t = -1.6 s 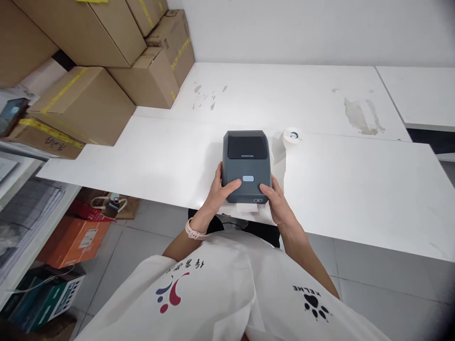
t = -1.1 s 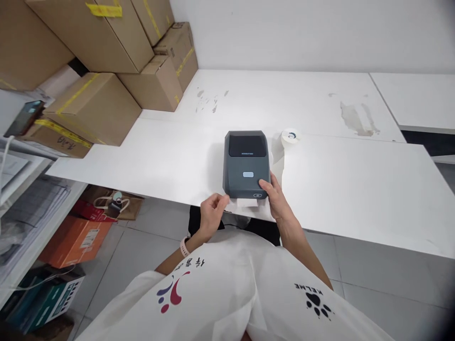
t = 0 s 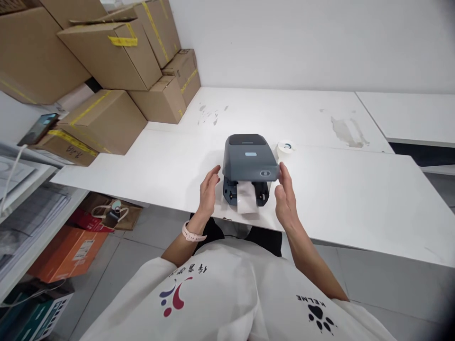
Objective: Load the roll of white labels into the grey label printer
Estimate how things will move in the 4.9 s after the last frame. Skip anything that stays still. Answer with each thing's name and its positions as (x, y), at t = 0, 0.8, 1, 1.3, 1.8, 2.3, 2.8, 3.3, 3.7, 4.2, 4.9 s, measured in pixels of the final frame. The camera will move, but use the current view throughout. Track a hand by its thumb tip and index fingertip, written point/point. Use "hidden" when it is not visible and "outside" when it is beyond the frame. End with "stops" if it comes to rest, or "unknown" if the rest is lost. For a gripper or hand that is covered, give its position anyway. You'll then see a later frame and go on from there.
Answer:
grey label printer with hinged lid: (249, 167) (248, 146) (248, 146) (248, 146) (248, 146) (248, 146) (248, 146) (248, 146) (248, 146) (248, 146) (249, 152)
large white label roll: (284, 152) (284, 152) (284, 152) (284, 152) (284, 152) (286, 147) (242, 162) (241, 166) stops
small narrow white label roll: (245, 189) (244, 169) (241, 171) (299, 168) stops
left hand: (217, 174)/(221, 166) (232, 173)/(223, 152) (230, 174)/(223, 151) (230, 174)/(224, 153) (229, 174)/(226, 153) (229, 174)/(226, 153) (229, 174)/(225, 153) (230, 174)/(227, 154) (231, 170)/(228, 155) (233, 170)/(230, 160) (224, 186)/(218, 174)
right hand: (276, 185)/(282, 161) (245, 168)/(241, 170) (245, 174)/(238, 174) (291, 175)/(285, 168) (304, 173)/(301, 158) (281, 153)/(281, 143) (246, 172)/(238, 156) (243, 173)/(236, 161) (237, 199)/(234, 185) (237, 200)/(233, 187) (291, 106)/(264, 107)

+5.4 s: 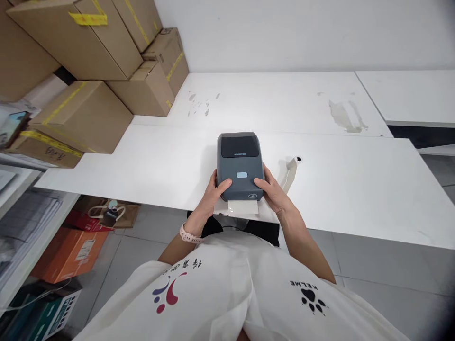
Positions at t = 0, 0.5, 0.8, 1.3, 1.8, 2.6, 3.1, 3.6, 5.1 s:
grey label printer with hinged lid: (240, 166) (240, 167) (240, 166) (239, 166) (239, 166) (240, 167) (241, 144) (240, 138) (240, 138)
large white label roll: (238, 160) (238, 160) (238, 160) (238, 160) (238, 160) (238, 160) (238, 160) (236, 159) (282, 141)
left hand: (230, 177)/(223, 164) (230, 181)/(225, 168) (231, 203)/(228, 215) (229, 203)/(230, 216) (218, 184)/(216, 174) (214, 184)/(215, 168) (224, 165)/(217, 152) (220, 168)/(221, 155) (220, 168)/(225, 157)
right hand: (252, 177)/(259, 156) (251, 178)/(256, 159) (252, 177)/(255, 161) (243, 186)/(242, 179) (241, 192)/(241, 183) (269, 187)/(267, 168) (258, 109)/(279, 74) (236, 168)/(226, 153) (293, 168)/(279, 158)

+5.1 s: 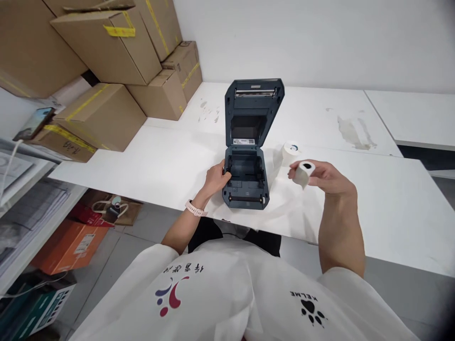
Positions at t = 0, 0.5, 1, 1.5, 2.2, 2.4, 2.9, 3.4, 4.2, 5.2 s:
grey label printer with hinged lid: (249, 147) (249, 147) (249, 147) (249, 147) (250, 152) (247, 174) (246, 175) (247, 174) (247, 174) (249, 147)
small narrow white label roll: (304, 172) (242, 169) (243, 170) (243, 170) (243, 170) hidden hidden hidden hidden (243, 169)
left hand: (226, 174)/(231, 163) (227, 174)/(231, 161) (235, 172)/(233, 157) (237, 171)/(232, 156) (227, 190)/(219, 175) (219, 179)/(217, 169) (237, 184)/(233, 171) (243, 212)/(241, 228) (217, 184)/(222, 173) (232, 173)/(225, 152)
right hand: (299, 180)/(286, 168) (244, 171)/(237, 166) (238, 218)/(235, 195) (244, 207)/(233, 196) (300, 108)/(268, 99) (268, 172)/(257, 159) (255, 186)/(264, 171) (256, 187)/(263, 170) (263, 181)/(269, 162) (247, 162)/(242, 161)

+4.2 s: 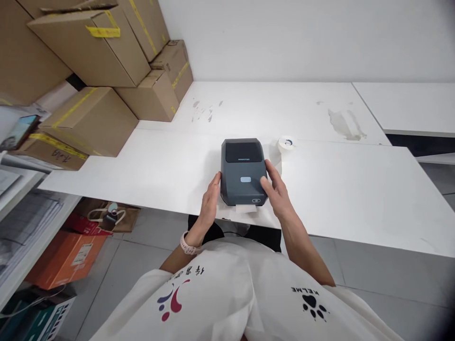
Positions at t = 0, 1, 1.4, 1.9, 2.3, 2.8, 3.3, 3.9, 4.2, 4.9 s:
grey label printer with hinged lid: (244, 171) (244, 144) stops
large white label roll: (286, 146) (286, 146) (286, 146) (286, 146) (288, 146) (246, 153) (240, 163) stops
small narrow white label roll: hidden (240, 166) (241, 171) (307, 168) (301, 172) stops
left hand: (215, 183)/(220, 172) (229, 172)/(221, 151) (227, 172)/(222, 149) unknown
right hand: (260, 177)/(265, 159) (243, 160)/(238, 159) (248, 176)/(239, 171) (298, 177)/(298, 168) (286, 156)/(288, 139) (251, 165)/(246, 149) (239, 175)/(234, 163) (228, 211)/(230, 187) (228, 211)/(230, 187) (279, 121)/(273, 108)

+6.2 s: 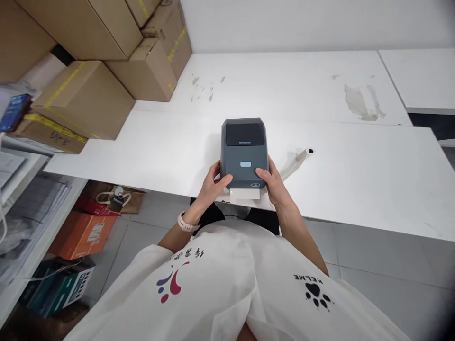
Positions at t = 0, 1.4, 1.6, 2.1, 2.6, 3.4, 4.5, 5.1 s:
grey label printer with hinged lid: (245, 153) (245, 154) (247, 150) (247, 122) stops
large white label roll: (243, 146) (243, 146) (243, 146) (243, 146) (239, 147) (297, 124) stops
small narrow white label roll: (308, 152) (308, 152) (308, 152) (308, 152) (308, 152) (308, 152) (239, 154) (241, 151)
left hand: (231, 177)/(225, 166) (213, 173)/(219, 158) (209, 164)/(216, 145) (229, 154)/(224, 137) (225, 156)/(224, 137) (226, 156)/(224, 136) (225, 156)/(226, 136) (232, 153)/(224, 134)
right hand: (255, 168)/(262, 150) (279, 167)/(269, 151) (290, 161)/(276, 139) (255, 102)/(278, 64) (240, 158)/(224, 127) (289, 131)/(298, 111) (236, 155)/(232, 151) (242, 190)/(233, 174)

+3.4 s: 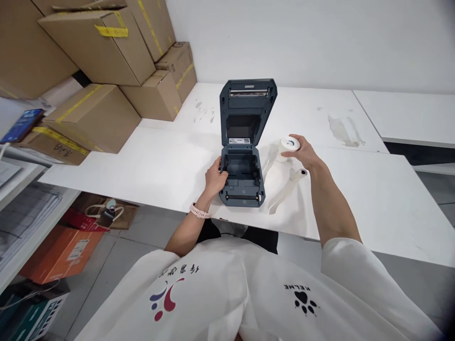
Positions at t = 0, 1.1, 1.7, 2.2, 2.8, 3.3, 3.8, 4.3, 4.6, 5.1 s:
grey label printer with hinged lid: (245, 145) (245, 145) (245, 145) (245, 145) (243, 161) (243, 173) stops
small narrow white label roll: (301, 173) (238, 173) stops
left hand: (225, 174)/(224, 155) (224, 174)/(225, 155) (231, 171)/(224, 153) (233, 169)/(224, 152) (239, 203)/(220, 176) (229, 181)/(221, 167) (234, 182)/(229, 170) (241, 211)/(239, 228) (243, 214)/(237, 226) (220, 191)/(218, 177)
right hand: (283, 154)/(290, 136) (234, 173)/(231, 170) (240, 208)/(231, 192) (245, 205)/(231, 193) unknown

